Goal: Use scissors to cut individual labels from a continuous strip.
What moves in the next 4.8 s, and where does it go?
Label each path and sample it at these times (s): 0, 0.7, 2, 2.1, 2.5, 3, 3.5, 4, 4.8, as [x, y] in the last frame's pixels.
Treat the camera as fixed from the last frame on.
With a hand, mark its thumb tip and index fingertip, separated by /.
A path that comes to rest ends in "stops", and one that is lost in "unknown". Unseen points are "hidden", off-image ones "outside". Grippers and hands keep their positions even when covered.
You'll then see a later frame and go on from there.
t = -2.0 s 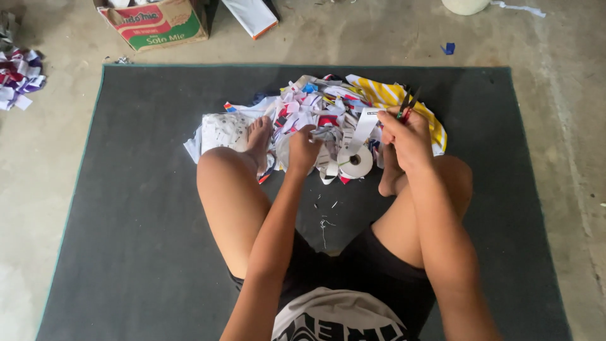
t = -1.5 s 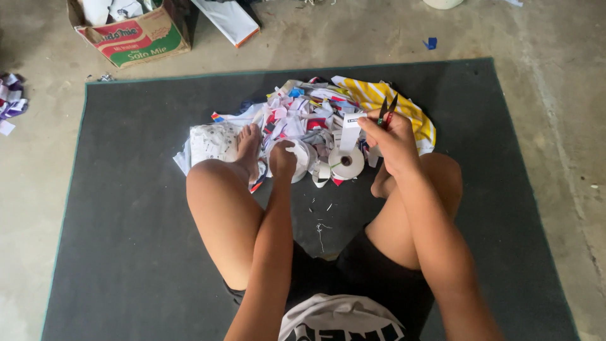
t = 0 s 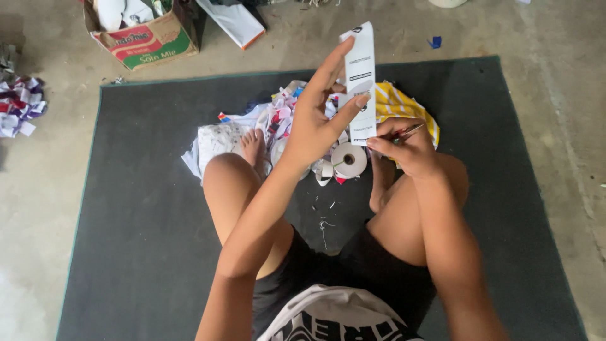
small thread snips with red and green handles: [405, 134] [401, 110] [383, 116] [383, 120] [378, 124] [375, 123] [373, 129] stops
continuous white printed label strip: [361, 85] [342, 130] [345, 121] [348, 125] [347, 124] [343, 125] [351, 139] stops
left hand: [364, 97]/[351, 44] [337, 125]/[337, 100] [343, 125]/[337, 84] [347, 127]/[344, 88] [344, 121]/[344, 96] [346, 121]/[344, 95] [354, 138]/[360, 110] [354, 140]/[362, 113] [354, 141]/[362, 115]
right hand: [370, 141]/[380, 146] [386, 114]/[389, 116] [367, 117]/[378, 117] [370, 120]/[386, 125] [364, 127]/[387, 133] [374, 126]/[387, 130] [373, 129]/[382, 136] stops

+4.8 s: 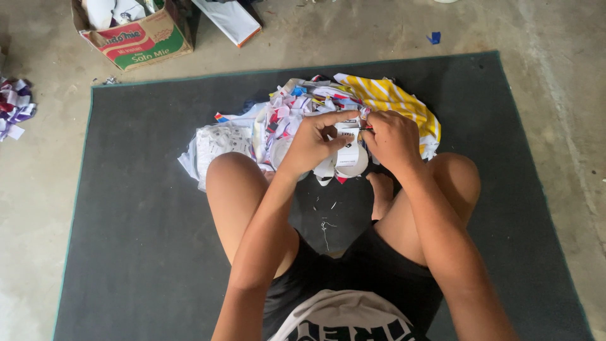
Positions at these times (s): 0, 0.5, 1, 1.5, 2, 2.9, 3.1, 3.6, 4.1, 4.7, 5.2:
small thread snips with red and green handles: [366, 128] [366, 127] [365, 128] [402, 109] [428, 101] [410, 108] [405, 112] [389, 125] [392, 131] [380, 129] [381, 122]
continuous white printed label strip: [347, 139] [349, 139] [351, 138] [351, 124] [379, 122] [367, 134] [365, 136] [352, 108] [355, 121] [351, 122] [351, 126]
cut white label: hidden hidden hidden [353, 150] [347, 172] hidden hidden hidden hidden hidden hidden
left hand: [349, 139]/[357, 112] [351, 139]/[357, 111] [356, 141]/[363, 112] [355, 138]/[359, 103] [353, 154]/[365, 128] [336, 127]/[333, 126] [362, 94]/[361, 89] [340, 92]/[327, 71] [354, 113]/[347, 84] [348, 112]/[341, 88] [352, 121]/[350, 95]
right hand: [367, 126]/[376, 131] [366, 127]/[376, 132] [369, 129]/[374, 131] [375, 115]/[363, 103] [398, 103]/[382, 95] [373, 117]/[361, 112] [370, 123]/[357, 118] [361, 136]/[351, 130] [367, 145]/[356, 129] [358, 132]/[358, 130] [358, 131]/[360, 129]

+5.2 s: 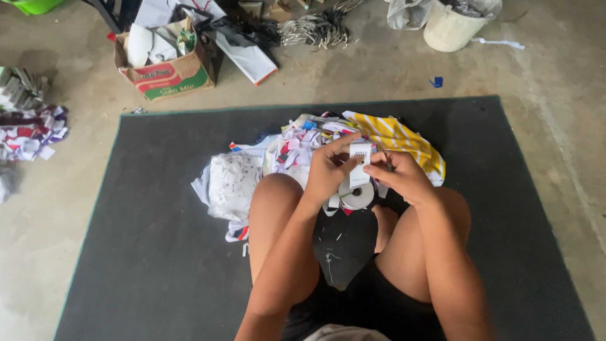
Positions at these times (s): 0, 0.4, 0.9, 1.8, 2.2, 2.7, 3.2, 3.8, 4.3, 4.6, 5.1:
small thread snips with red and green handles: [388, 161] [382, 160] [383, 158] [390, 150] [384, 151] [385, 151] [383, 153] [378, 155] stops
continuous white printed label strip: [360, 164] [349, 153] [348, 161] [358, 163] [360, 165] [356, 164] [356, 166] stops
left hand: [360, 159]/[359, 135] [348, 150]/[344, 131] [349, 155]/[343, 131] [364, 166]/[360, 136] [359, 158]/[363, 138] [357, 164]/[357, 132] [358, 163]/[362, 141] [363, 166]/[365, 143] stops
right hand: [366, 168]/[368, 167] [365, 163]/[370, 164] [366, 160]/[379, 160] [385, 151]/[398, 159] [385, 156]/[394, 160] [390, 154]/[396, 163] [387, 155]/[394, 161] [377, 157]/[383, 159] stops

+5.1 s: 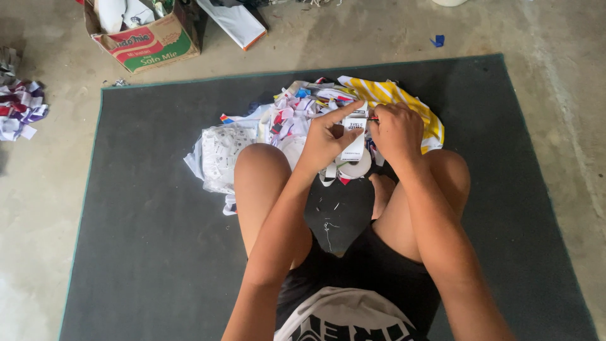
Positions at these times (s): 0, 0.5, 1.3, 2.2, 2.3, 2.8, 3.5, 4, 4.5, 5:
small thread snips with red and green handles: [372, 117] [373, 119] [441, 67] [430, 71] [425, 72] [395, 98] [387, 178] [408, 171] [398, 130] [398, 118]
continuous white printed label strip: [354, 132] [353, 124] [395, 102] [390, 104] [388, 105] [369, 134] [349, 122] [375, 108] [376, 166] [366, 159]
left hand: [358, 132]/[359, 105] [356, 130]/[357, 101] [366, 166]/[379, 150] [303, 145]/[297, 122] [318, 132]/[301, 113] [337, 98]/[365, 108] [340, 46]/[355, 48] [353, 25]/[353, 30] [364, 133]/[363, 128] [365, 158]/[363, 122]
right hand: [374, 120]/[380, 122] [375, 119]/[381, 121] [407, 67]/[400, 66] [398, 75]/[390, 76] [394, 76]/[385, 78] [367, 110]/[351, 107] [375, 200]/[354, 196] [387, 191]/[367, 187] [377, 145]/[363, 143] [374, 128]/[360, 123]

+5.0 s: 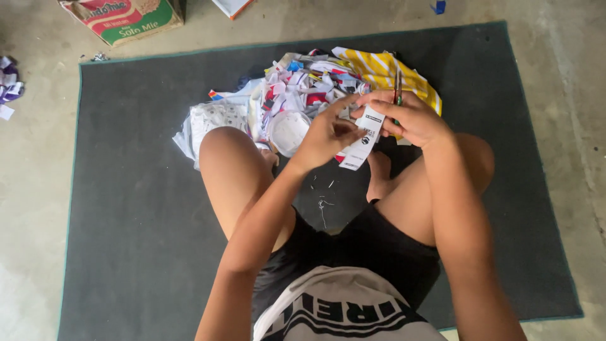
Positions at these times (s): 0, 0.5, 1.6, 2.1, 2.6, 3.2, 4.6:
small thread snips with red and green handles: [398, 92] [384, 98] [383, 104] [376, 106] [372, 107] [372, 105] [401, 91]
continuous white printed label strip: [364, 136] [342, 113] [349, 116] [354, 121] [356, 122] [357, 122] [350, 103]
left hand: [362, 136]/[360, 96] [340, 102]/[335, 86] [351, 105]/[355, 86] [358, 120]/[362, 85] [358, 121]/[363, 88] [359, 120]/[362, 87] [354, 117]/[355, 78]
right hand: [372, 103]/[357, 97] [377, 103]/[372, 103] [379, 105]/[392, 109] [378, 106]/[384, 110] [374, 110]/[377, 110] [372, 107]/[377, 108] [376, 98]/[377, 89]

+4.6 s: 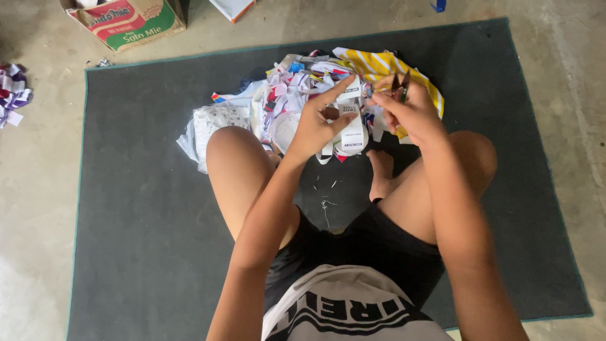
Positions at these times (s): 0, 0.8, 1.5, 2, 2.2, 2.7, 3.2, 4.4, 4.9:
small thread snips with red and green handles: [401, 88] [477, 35] [465, 46] [413, 74] [413, 82] [454, 75] [463, 70] [380, 96] [350, 107]
continuous white printed label strip: [349, 100] [402, 78] [401, 74] [375, 93] [368, 96] [384, 115] [397, 121] [335, 112] [324, 118]
cut white label: [352, 131] [335, 168] [298, 136] hidden hidden hidden hidden hidden hidden
left hand: [354, 115]/[353, 76] [347, 155]/[365, 136] [305, 140]/[297, 131] [322, 99]/[319, 96] [358, 103]/[357, 83] [369, 145]/[374, 123] [377, 165]/[387, 107] [334, 113]/[326, 88] [328, 122]/[316, 91]
right hand: [375, 95]/[377, 87] [448, 24]/[441, 24] [439, 32]/[431, 32] [384, 73]/[376, 68] [383, 77]/[366, 67] [432, 64]/[411, 49] [441, 48]/[433, 48] [372, 97]/[372, 105] [345, 115]/[358, 114]

